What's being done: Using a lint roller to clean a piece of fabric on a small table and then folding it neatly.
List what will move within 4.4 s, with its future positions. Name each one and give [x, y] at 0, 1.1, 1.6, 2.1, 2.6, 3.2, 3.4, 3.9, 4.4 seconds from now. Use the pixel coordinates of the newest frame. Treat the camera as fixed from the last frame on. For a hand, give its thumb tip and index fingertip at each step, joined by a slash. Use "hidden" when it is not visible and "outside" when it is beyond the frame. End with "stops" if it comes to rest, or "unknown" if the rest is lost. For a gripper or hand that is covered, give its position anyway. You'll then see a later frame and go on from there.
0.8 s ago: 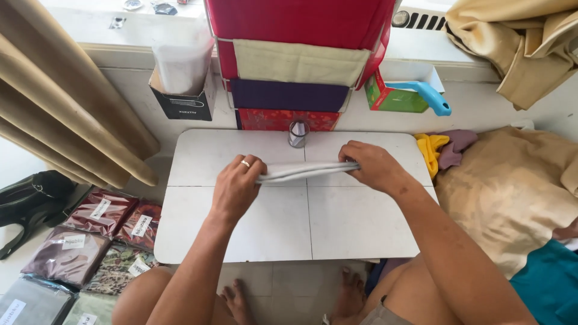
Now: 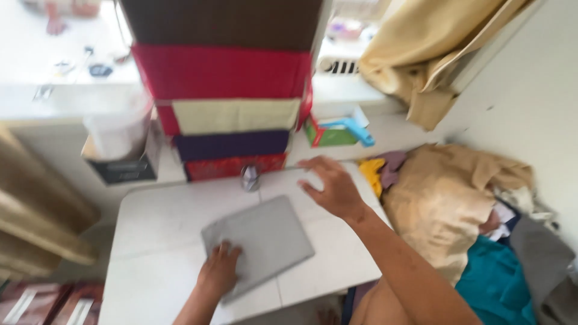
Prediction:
folded gray fabric: [258, 245] [260, 259] stops
blue lint roller: [348, 129] [290, 231] [275, 215] [270, 209] [302, 244] [285, 245] [282, 266] [271, 279] [253, 300]
left hand: [235, 275]/[239, 251] [255, 295]/[234, 252] [255, 295]/[233, 252] [254, 297]/[233, 253] [254, 298]/[233, 253] [256, 302]/[233, 254] [255, 310]/[232, 257] [254, 314]/[233, 257] [207, 278]/[220, 261]
right hand: [302, 183]/[301, 171] [303, 232]/[298, 222] [294, 219]/[285, 211] [286, 213]/[276, 205] [315, 235]/[308, 230] [305, 246]/[293, 235] [303, 253]/[287, 249] [295, 262]/[279, 258] [277, 282]/[259, 281]

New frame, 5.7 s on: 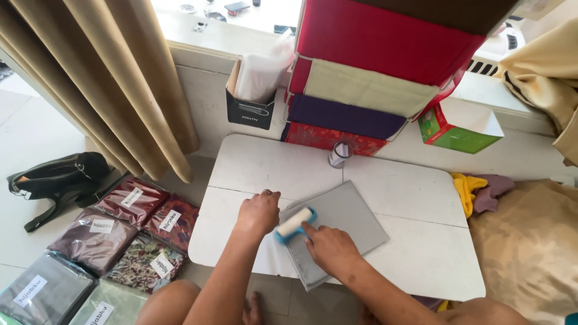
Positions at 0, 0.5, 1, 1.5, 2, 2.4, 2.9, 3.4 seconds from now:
blue lint roller: [296, 226] [355, 201] [321, 208] [295, 223] [366, 196] [366, 215] [357, 191] [365, 206]
left hand: [273, 210]/[276, 205] [278, 238]/[286, 235] [273, 228]/[276, 229] [266, 230]/[273, 232] [297, 241]/[295, 229] [308, 257]/[301, 223] [306, 257]/[301, 223] [312, 256]/[302, 223]
right hand: [308, 240]/[304, 223] [375, 196]/[363, 189] [339, 204]/[324, 196] [320, 218]/[305, 208] [388, 194]/[376, 186] [380, 218]/[374, 210] [373, 204]/[366, 193] [381, 217]/[373, 207]

